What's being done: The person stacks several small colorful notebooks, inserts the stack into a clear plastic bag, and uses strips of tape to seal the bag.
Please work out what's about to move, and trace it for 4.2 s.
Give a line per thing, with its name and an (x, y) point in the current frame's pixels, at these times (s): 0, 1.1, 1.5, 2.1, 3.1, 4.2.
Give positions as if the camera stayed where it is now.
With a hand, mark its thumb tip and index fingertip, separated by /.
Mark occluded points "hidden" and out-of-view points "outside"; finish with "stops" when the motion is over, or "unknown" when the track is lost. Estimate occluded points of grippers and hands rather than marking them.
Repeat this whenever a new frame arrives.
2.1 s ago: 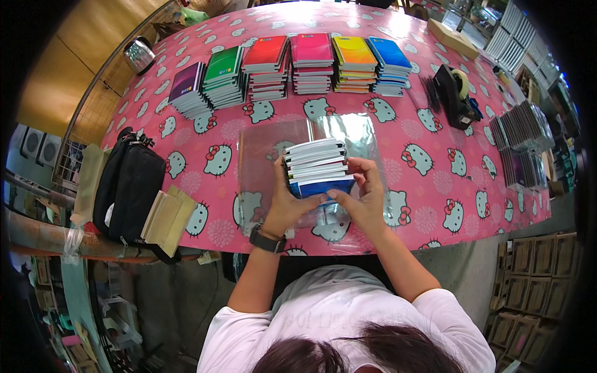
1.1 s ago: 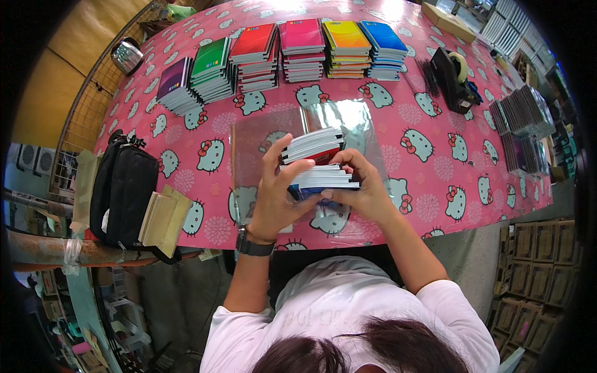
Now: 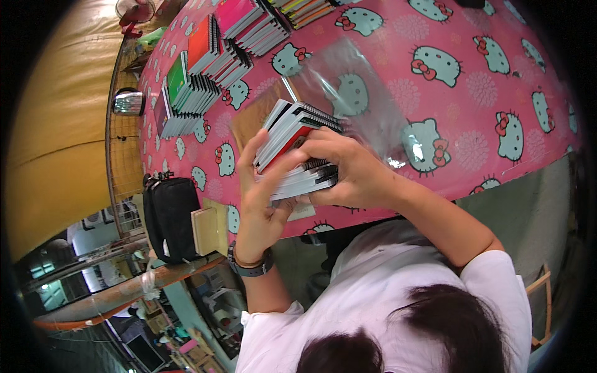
stack of small spiral notebooks with blue cover: (297, 152) (303, 149) (310, 149) (322, 148) (330, 144) (307, 119)
clear plastic bag: (347, 117) (347, 117) (347, 117) (347, 117) (347, 117) (357, 107)
left hand: (290, 196)/(300, 164) (321, 183)/(267, 141) (327, 178)/(279, 137) (329, 177)/(253, 151) (335, 175)/(286, 146) (296, 115)/(298, 117)
right hand: (307, 196)/(297, 164) (317, 187)/(308, 101) (319, 193)/(303, 110) (325, 188)/(315, 107) (326, 187)/(317, 115) (358, 58)/(356, 55)

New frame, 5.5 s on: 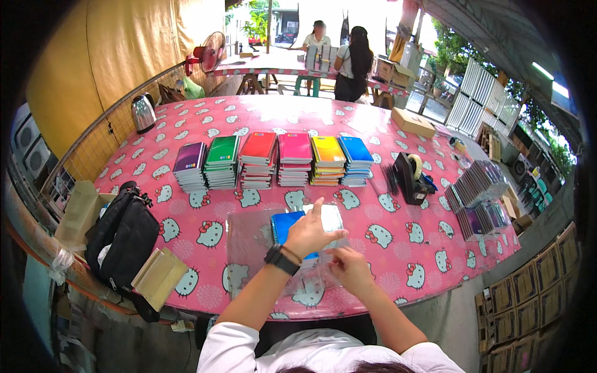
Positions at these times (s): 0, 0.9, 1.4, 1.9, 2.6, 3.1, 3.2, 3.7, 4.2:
stack of small spiral notebooks with blue cover: (291, 233) (290, 240) (290, 241) (298, 242) (301, 247) (302, 246) stops
clear plastic bag: (317, 242) (316, 248) (310, 250) (305, 250) (300, 253) (302, 250) (303, 251) (302, 252) (309, 250)
left hand: (331, 228)/(316, 199) (295, 246)/(262, 227) (294, 250)/(267, 230) (279, 242)/(275, 233) (249, 241)/(242, 223) (282, 249)/(280, 234) (296, 253)/(297, 237) (297, 296)/(294, 299) (291, 251)/(290, 235)
right hand: (330, 265)/(326, 254) (318, 253)/(315, 245) (313, 233)/(311, 226) (306, 252)/(311, 236) (303, 252)/(305, 227) (293, 241)/(300, 240) (288, 234)/(300, 240) (294, 233)/(300, 235) (317, 251)/(303, 240)

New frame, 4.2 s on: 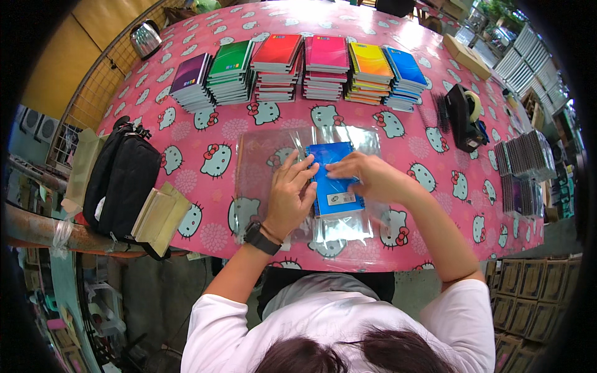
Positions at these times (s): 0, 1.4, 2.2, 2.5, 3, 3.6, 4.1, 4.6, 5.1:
stack of small spiral notebooks with blue cover: (334, 179) (331, 176) (339, 175) (336, 175) (340, 172) (347, 173) (349, 180) stops
clear plastic bag: (337, 185) (332, 185) (340, 182) (337, 183) (341, 183) (346, 178) (350, 185) stops
strip of clear tape: hidden hidden (463, 150) (348, 147) hidden hidden hidden hidden hidden
left hand: (314, 185)/(315, 164) (335, 189)/(334, 152) (339, 189)/(336, 152) (339, 188)/(337, 152) (333, 172)/(314, 149) (356, 196)/(320, 145) (327, 219)/(321, 176) (326, 221)/(331, 180) (323, 218)/(350, 181)
right hand: (347, 189)/(331, 172) (433, 153)/(445, 125) (456, 147)/(460, 144) (350, 155)/(355, 143) (357, 181)/(364, 165) (350, 203)/(366, 154) (391, 203)/(381, 179) (387, 213)/(362, 186) (378, 178)/(356, 156)

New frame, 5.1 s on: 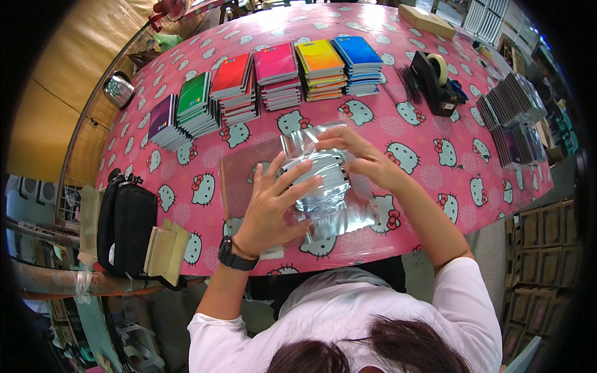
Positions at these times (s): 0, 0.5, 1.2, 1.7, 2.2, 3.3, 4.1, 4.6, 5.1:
strip of clear tape: hidden (448, 87) (402, 100) (333, 163) hidden hidden hidden hidden hidden
left hand: (305, 220)/(319, 180) (308, 220)/(318, 183) (308, 221)/(317, 182) (312, 229)/(322, 178) (311, 152)/(312, 146) (318, 198)/(307, 172) (305, 173)/(306, 158) (314, 198)/(315, 175) (314, 202)/(313, 184)
right hand: (344, 171)/(319, 155) (450, 86)/(453, 90) (408, 104)/(411, 112) (347, 166)/(367, 144) (317, 146)/(311, 138) (324, 196)/(330, 181) (321, 169)/(313, 153) (329, 197)/(323, 180) (463, 94)/(464, 96)

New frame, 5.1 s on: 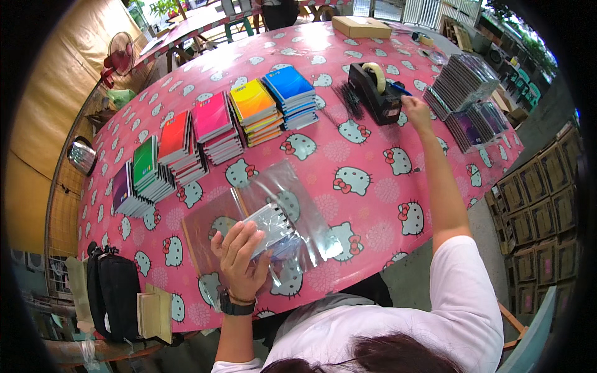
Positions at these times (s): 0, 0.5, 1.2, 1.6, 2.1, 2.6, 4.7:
stack of small spiral notebooks with blue cover: (271, 233) (270, 230) (268, 233) (272, 236) (270, 232) (284, 240) (287, 237)
clear plastic bag: (273, 235) (272, 232) (268, 233) (272, 236) (270, 232) (284, 240) (288, 240)
strip of clear tape: (398, 95) (398, 109) (269, 248) (276, 253) (272, 252) hidden hidden
left hand: (269, 249)/(262, 235) (268, 250)/(260, 234) (276, 247)/(257, 228) (272, 250)/(264, 225) (254, 239)/(235, 205) (289, 252)/(242, 212) (276, 267)/(260, 252)
right hand: (405, 95)/(407, 96) (397, 110)/(397, 113) (288, 249)/(271, 246) (290, 252)/(278, 248) (276, 253)/(274, 256) (314, 221)/(294, 241) (331, 250)/(304, 226)

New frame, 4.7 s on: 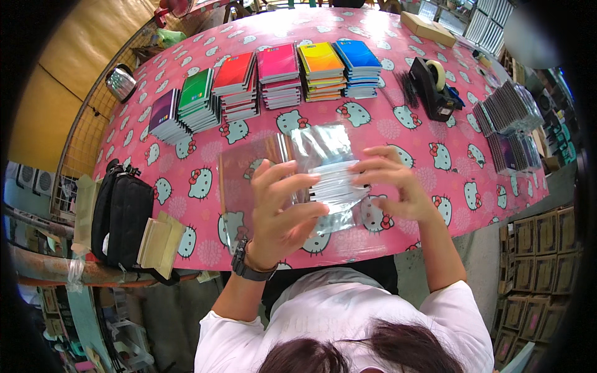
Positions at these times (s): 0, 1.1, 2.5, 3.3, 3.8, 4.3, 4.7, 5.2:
strip of clear tape: hidden hidden hidden (446, 91) (417, 105) (340, 162) (335, 163) (331, 167)
left hand: (319, 212)/(313, 188) (350, 213)/(346, 212) (306, 218)/(339, 190) (305, 221)/(332, 195) (317, 238)/(338, 193) (319, 246)/(346, 197) (319, 250)/(345, 198) (319, 248)/(338, 197)
right hand: (372, 212)/(353, 180) (373, 205)/(352, 186) (368, 212)/(339, 185) (446, 92)/(444, 97) (419, 104)/(421, 115) (342, 163)/(361, 168) (334, 165)/(352, 171) (330, 173)/(338, 182)

